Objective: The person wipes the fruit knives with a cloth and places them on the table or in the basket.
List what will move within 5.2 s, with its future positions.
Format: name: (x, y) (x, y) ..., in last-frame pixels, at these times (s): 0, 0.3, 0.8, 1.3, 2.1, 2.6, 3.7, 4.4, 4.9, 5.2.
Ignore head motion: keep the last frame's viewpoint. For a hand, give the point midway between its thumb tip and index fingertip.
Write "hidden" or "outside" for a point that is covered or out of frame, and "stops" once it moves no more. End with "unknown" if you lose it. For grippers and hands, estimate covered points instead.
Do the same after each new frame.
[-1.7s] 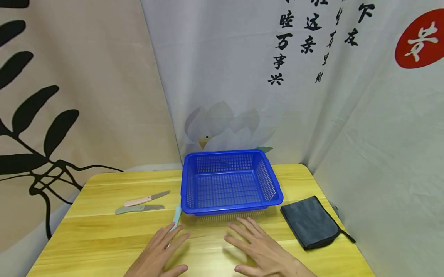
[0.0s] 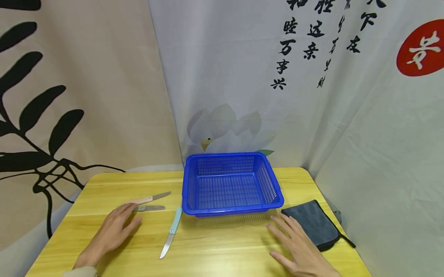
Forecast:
green-handled fruit knife: (142, 209) (142, 209) (143, 210) (142, 212) (144, 213) (148, 215) (170, 220) (188, 218) (199, 215) (199, 223)
dark gray cloth: (314, 224) (314, 224) (314, 224) (314, 224) (303, 224) (305, 229) (287, 251) (263, 249) (240, 227) (233, 220)
left hand: (136, 211) (136, 211) (133, 214) (131, 216) (136, 216) (143, 220) (166, 224) (184, 223) (194, 218) (200, 217)
right hand: (263, 237) (270, 233) (286, 220) (289, 216) (286, 218) (287, 221) (272, 238) (249, 230) (228, 212) (215, 215)

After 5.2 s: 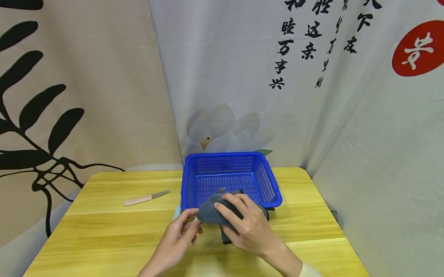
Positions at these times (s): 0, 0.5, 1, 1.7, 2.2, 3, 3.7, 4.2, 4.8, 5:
dark gray cloth: (228, 212) (225, 211) (234, 203) (246, 194) (239, 199) (222, 212) (233, 205) (239, 201) (246, 195) (235, 204)
right hand: (213, 213) (210, 212) (219, 204) (232, 192) (224, 201) (207, 214) (218, 206) (223, 202) (233, 194) (221, 205)

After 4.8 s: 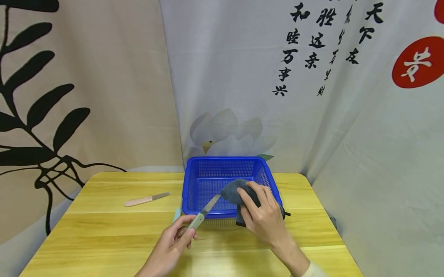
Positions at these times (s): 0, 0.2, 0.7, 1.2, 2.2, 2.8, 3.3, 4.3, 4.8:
green-handled fruit knife: (200, 219) (201, 218) (191, 227) (196, 226) (203, 221) (199, 217) (194, 226) (201, 224) (204, 221)
dark gray cloth: (248, 198) (238, 207) (225, 217) (227, 214) (242, 202) (245, 199) (225, 216) (230, 210) (239, 203)
right hand: (236, 196) (224, 207) (209, 219) (211, 214) (228, 199) (233, 197) (211, 216) (215, 210) (223, 201)

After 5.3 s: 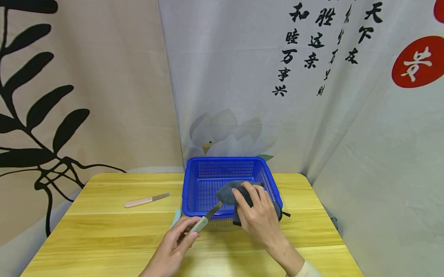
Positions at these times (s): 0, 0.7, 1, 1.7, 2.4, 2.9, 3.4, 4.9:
green-handled fruit knife: (203, 222) (199, 222) (198, 224) (197, 229) (205, 223) (203, 225) (198, 221) (197, 229)
dark gray cloth: (246, 199) (232, 212) (223, 218) (226, 215) (238, 205) (242, 203) (248, 199) (226, 216)
right hand: (232, 195) (218, 211) (207, 220) (210, 216) (222, 205) (228, 199) (235, 196) (210, 216)

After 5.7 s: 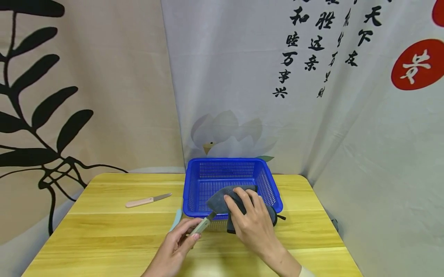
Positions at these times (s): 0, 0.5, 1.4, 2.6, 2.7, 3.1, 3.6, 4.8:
green-handled fruit knife: (204, 224) (202, 224) hidden (204, 224) (204, 224) (202, 223) (198, 220) (190, 228)
dark gray cloth: (239, 204) (252, 196) (224, 220) (237, 206) (239, 204) (247, 197) (246, 199) (225, 218)
right hand: (224, 203) (238, 194) (207, 221) (221, 205) (223, 203) (234, 193) (234, 197) (209, 219)

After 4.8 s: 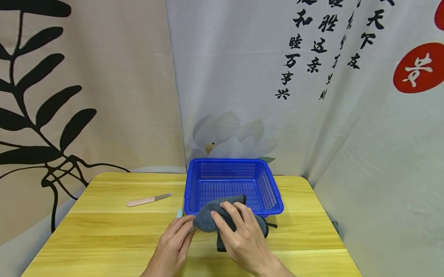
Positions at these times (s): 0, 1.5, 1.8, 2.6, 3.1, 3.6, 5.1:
green-handled fruit knife: (192, 228) (201, 220) (201, 220) (190, 229) (191, 229) (205, 222) (192, 228)
dark gray cloth: (227, 219) (251, 200) (245, 206) (227, 222) (229, 219) (238, 212) (230, 221)
right hand: (212, 219) (237, 198) (231, 203) (211, 221) (214, 219) (223, 212) (212, 219)

